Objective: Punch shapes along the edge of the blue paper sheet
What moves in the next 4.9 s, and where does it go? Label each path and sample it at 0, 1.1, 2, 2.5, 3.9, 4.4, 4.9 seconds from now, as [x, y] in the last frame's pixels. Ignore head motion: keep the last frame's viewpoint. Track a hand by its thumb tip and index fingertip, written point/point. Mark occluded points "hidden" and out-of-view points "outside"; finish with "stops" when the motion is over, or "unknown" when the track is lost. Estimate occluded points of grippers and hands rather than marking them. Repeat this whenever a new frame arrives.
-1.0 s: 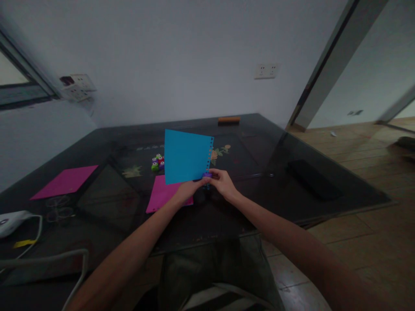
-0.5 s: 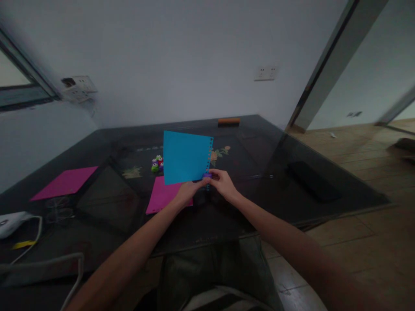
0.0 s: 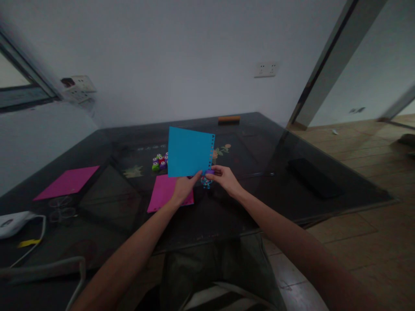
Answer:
blue paper sheet: [191, 153] [190, 153] [190, 153] [191, 152] hidden [200, 152] [205, 148]
purple craft punch: [210, 172] [210, 172] [197, 165] [197, 166] [212, 169] [218, 169] [217, 169]
left hand: [200, 172]/[199, 178] [205, 175]/[205, 173] [194, 166]/[197, 167] [195, 167]/[198, 168] unknown
right hand: [205, 176]/[206, 171] [204, 176]/[207, 172] [212, 166]/[207, 164] [210, 171]/[203, 168] [213, 171]/[210, 166] [220, 173]/[218, 168] [218, 172]/[216, 166]

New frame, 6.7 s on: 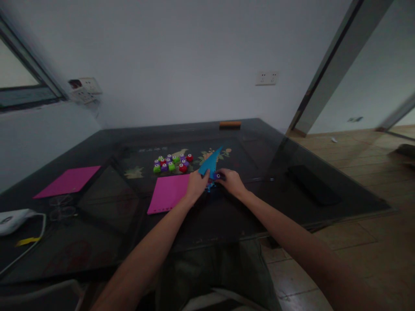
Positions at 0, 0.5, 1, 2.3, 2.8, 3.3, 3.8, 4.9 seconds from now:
blue paper sheet: [211, 162] [211, 158] [206, 155] [209, 152] [201, 149] stops
purple craft punch: [218, 176] [217, 176] [219, 176] [219, 174] [224, 168] [224, 171] stops
left hand: [209, 170]/[208, 177] [208, 170]/[207, 178] [207, 169]/[206, 179] [205, 167]/[207, 174] [202, 165]/[204, 165] [207, 165]/[211, 169] [209, 165]/[213, 178] [209, 167]/[212, 175]
right hand: [216, 181]/[215, 174] [216, 181]/[216, 176] [217, 180]/[217, 176] [218, 176]/[219, 173] [221, 171]/[222, 166] [217, 173]/[219, 173] [216, 174]/[218, 177] [216, 172]/[217, 176]

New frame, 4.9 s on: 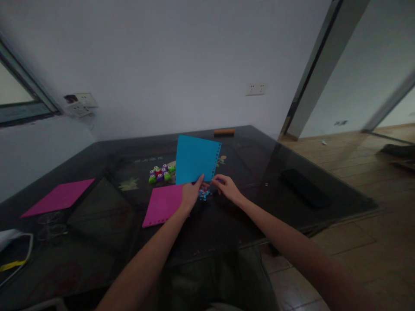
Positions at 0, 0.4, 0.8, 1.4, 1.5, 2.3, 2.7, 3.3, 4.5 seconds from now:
blue paper sheet: [197, 160] [196, 159] [199, 160] [196, 155] [199, 156] [212, 167] [214, 171] [214, 171] [242, 180]
purple craft punch: [220, 181] [220, 181] [221, 181] [227, 168] [233, 159] stops
left hand: [203, 176]/[207, 184] [201, 175]/[205, 184] [203, 175]/[205, 183] [197, 172]/[197, 182] [197, 172]/[196, 181] [203, 176]/[203, 175] [205, 179]/[204, 174] [204, 178]/[202, 173] [219, 189]/[224, 183]
right hand: [211, 180]/[212, 184] [212, 179]/[212, 182] [211, 180]/[213, 183] [224, 170]/[225, 163] [229, 164]/[230, 159] [231, 165]/[231, 161] [232, 165]/[233, 162] [229, 157]/[227, 161] [253, 170]/[254, 171]

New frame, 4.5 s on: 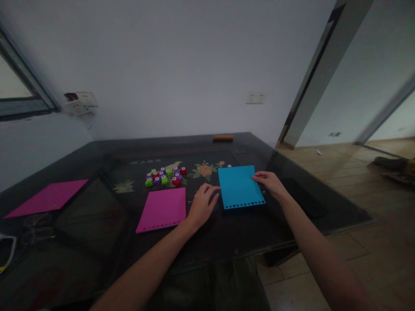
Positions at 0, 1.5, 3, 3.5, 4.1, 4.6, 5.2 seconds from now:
blue paper sheet: [240, 187] [244, 196] stops
left hand: [218, 195]/[222, 189] [229, 214]/[236, 207] [229, 215]/[234, 205] unknown
right hand: [251, 177]/[252, 178] [254, 187]/[254, 180] [253, 185]/[253, 180] [253, 185]/[253, 180] [253, 185]/[253, 180] [253, 181]/[255, 179] [199, 179]/[202, 177]

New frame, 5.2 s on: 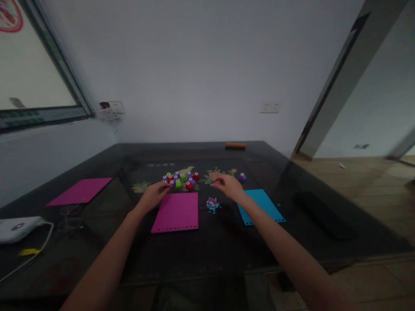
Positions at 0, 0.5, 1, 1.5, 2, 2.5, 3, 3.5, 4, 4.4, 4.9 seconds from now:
pink paper sheet with punched edge: [177, 212] [177, 212] [177, 212] [177, 208] [176, 203] [182, 187] [198, 175] [223, 173] stops
left hand: [170, 189]/[172, 187] [176, 204]/[177, 193] [176, 206]/[177, 193] [170, 199]/[169, 195] [166, 190]/[164, 189] [166, 180]/[166, 181] [182, 181]/[179, 190] [206, 176]/[205, 183] [202, 176]/[204, 184] [187, 181]/[188, 178] [193, 187]/[187, 186]
right hand: [212, 185]/[216, 184] [185, 205]/[190, 192] [185, 207]/[190, 193] [186, 207]/[191, 192] [188, 194]/[190, 189] [191, 192]/[192, 194] [208, 184]/[206, 183] [227, 186]/[224, 181] [227, 186]/[227, 177] stops

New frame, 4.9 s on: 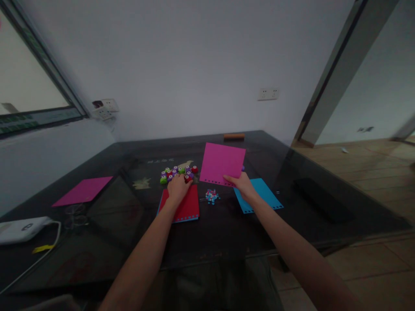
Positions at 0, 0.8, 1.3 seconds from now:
pink paper sheet with punched edge: [222, 164] [230, 160] [232, 158]
red craft punch: hidden [198, 172] [203, 179]
left hand: [191, 180]/[186, 180] [202, 175]/[199, 170] [204, 176]/[204, 173]
right hand: [224, 176]/[225, 170] [230, 172]/[231, 167] [231, 171]/[233, 166]

